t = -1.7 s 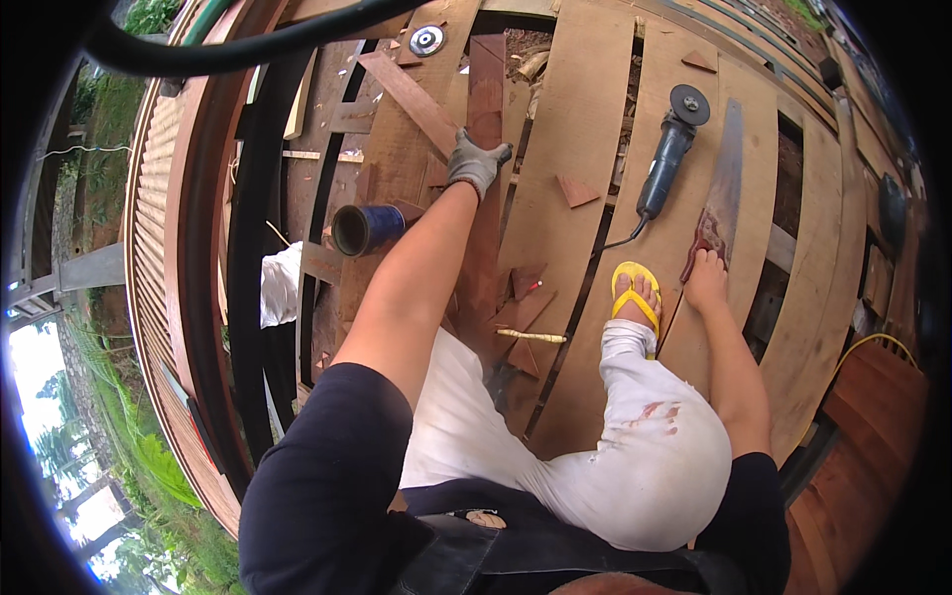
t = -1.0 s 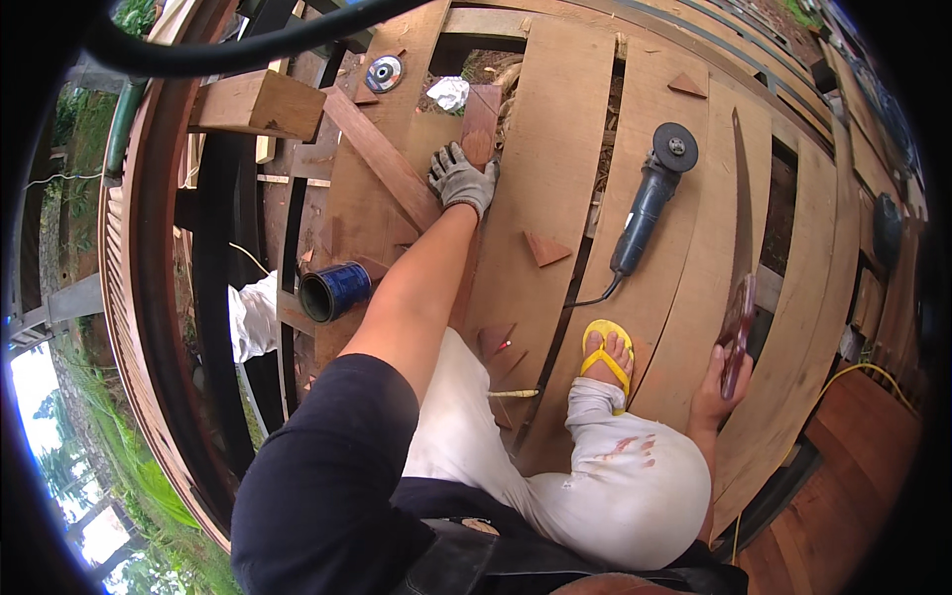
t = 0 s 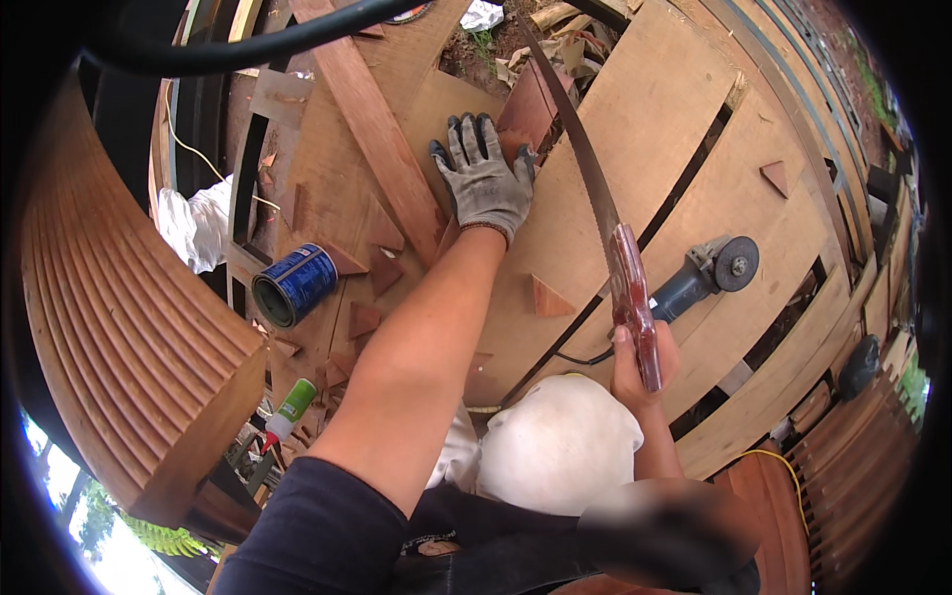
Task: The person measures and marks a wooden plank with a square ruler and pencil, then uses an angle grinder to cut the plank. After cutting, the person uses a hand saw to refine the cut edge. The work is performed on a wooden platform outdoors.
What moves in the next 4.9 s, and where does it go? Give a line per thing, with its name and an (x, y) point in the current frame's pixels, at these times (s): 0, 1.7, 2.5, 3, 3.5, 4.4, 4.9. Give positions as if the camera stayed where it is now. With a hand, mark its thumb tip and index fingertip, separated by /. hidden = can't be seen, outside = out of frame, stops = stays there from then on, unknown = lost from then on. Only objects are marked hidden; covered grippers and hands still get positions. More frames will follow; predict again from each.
hand saw with red-brown handle: (608, 220) (612, 191) (581, 158) (594, 161) (570, 143) (558, 173) (550, 149)
dark reddish wooden plank: (519, 131) (546, 137) (513, 108) (524, 117) (517, 130) (502, 130) (506, 133)
left hand: (521, 155)/(479, 117) (536, 171)/(503, 124) (514, 133)/(471, 94) (516, 144)/(480, 104) (537, 156)/(481, 102) (513, 157)/(461, 113) (519, 167)/(468, 119)
right hand: (619, 325)/(627, 329) (625, 304)/(631, 310) (592, 264)/(601, 272) (614, 288)/(624, 296) (591, 248)/(601, 256) (569, 278)/(577, 283) (570, 260)/(573, 262)

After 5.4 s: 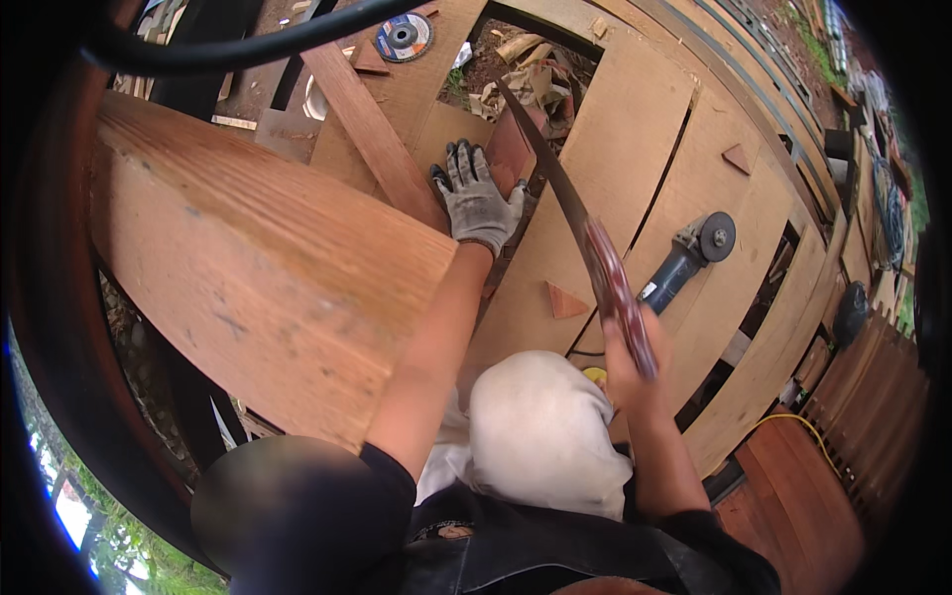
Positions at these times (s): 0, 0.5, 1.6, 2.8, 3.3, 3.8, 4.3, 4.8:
hand saw with red-brown handle: (582, 223) (601, 261) (557, 170) (543, 136) (583, 222) (599, 261) (576, 210) (550, 129)
right hand: (609, 317)/(612, 311) (626, 366)/(626, 355) (588, 256)/(588, 258) (573, 230)/(575, 235) (612, 321)/(612, 309) (624, 352)/(623, 329) (606, 313)/(608, 307) (573, 199)/(576, 203)

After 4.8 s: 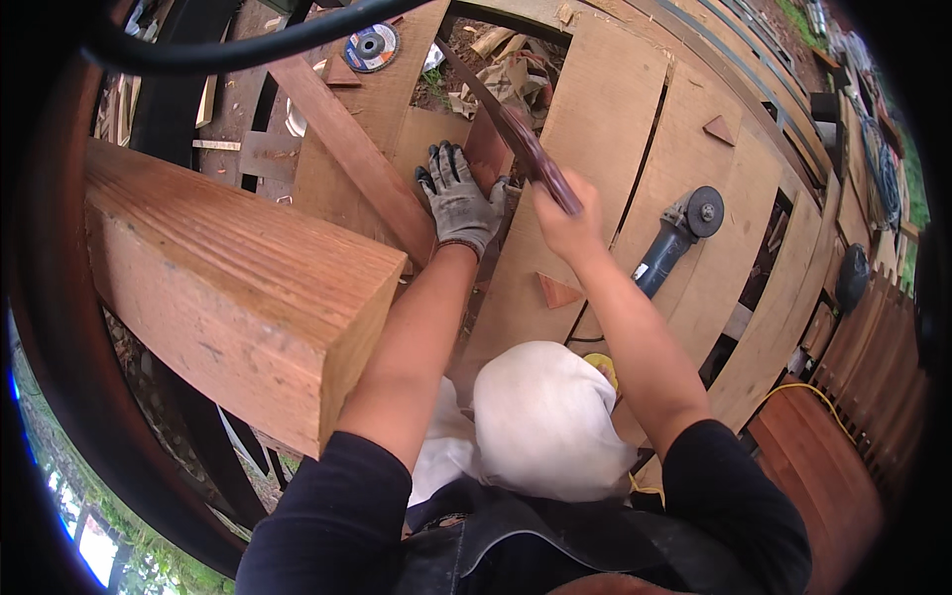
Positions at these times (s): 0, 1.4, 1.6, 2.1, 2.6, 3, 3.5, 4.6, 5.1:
hand saw with red-brown handle: (507, 123) (511, 156) (564, 238) (530, 178) (516, 146) (524, 170) (501, 135) (543, 246) (563, 280)
dark reddish wooden plank: (485, 152) (473, 154) (479, 153) (478, 155) (481, 150) (477, 154) (477, 158) (453, 155) (457, 153)
left hand: (502, 181)/(450, 145) (491, 182)/(438, 149) (492, 178)/(439, 143) (494, 181)/(444, 146) (499, 174)/(448, 138) (496, 189)/(445, 153) (493, 180)/(444, 142) (469, 183)/(424, 144) (469, 181)/(426, 142)
right hand: (539, 189)/(543, 192) (546, 224)/(547, 224) (592, 313)/(591, 304) (564, 258)/(565, 259) (547, 214)/(551, 220) (557, 250)/(559, 249) (528, 202)/(532, 202) (580, 335)/(580, 328) (601, 370)/(602, 358)

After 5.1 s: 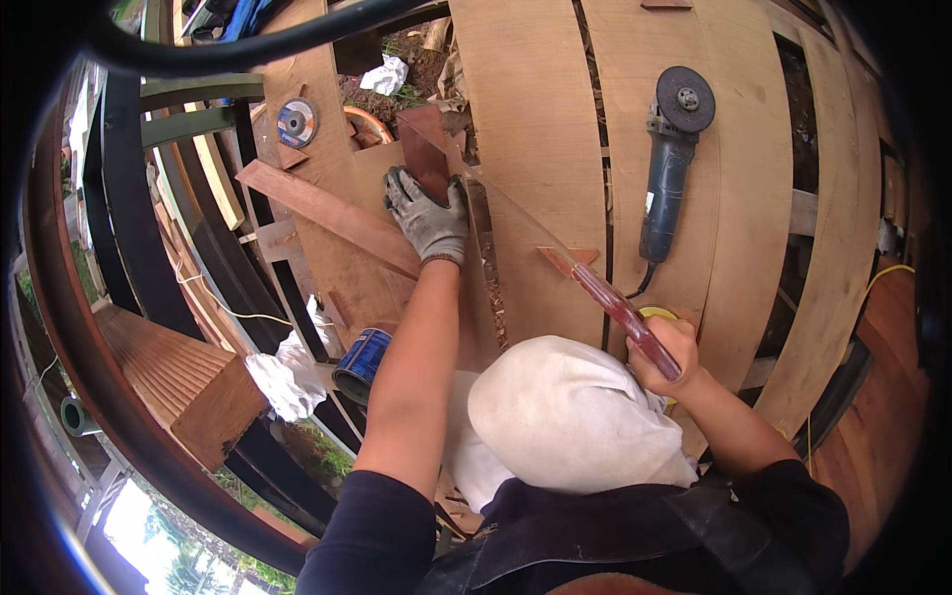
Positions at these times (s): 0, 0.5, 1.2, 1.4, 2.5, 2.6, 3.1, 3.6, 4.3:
hand saw with red-brown handle: (558, 250) (525, 227) (508, 226) (477, 193) (598, 177) (614, 180) (702, 223) (773, 327) (769, 347)
dark reddish wooden plank: (427, 164) (417, 165) (404, 167) (413, 164) (431, 246) (425, 242) (439, 276) (461, 305) (492, 324)
right hand: (635, 336)/(629, 323) (598, 305)/(601, 300) (585, 304)/(591, 299) (549, 272)/(555, 267) (654, 281)/(666, 285) (663, 286)/(674, 292) (725, 324)/(731, 328) (747, 401)/(746, 406) (748, 414)/(746, 418)

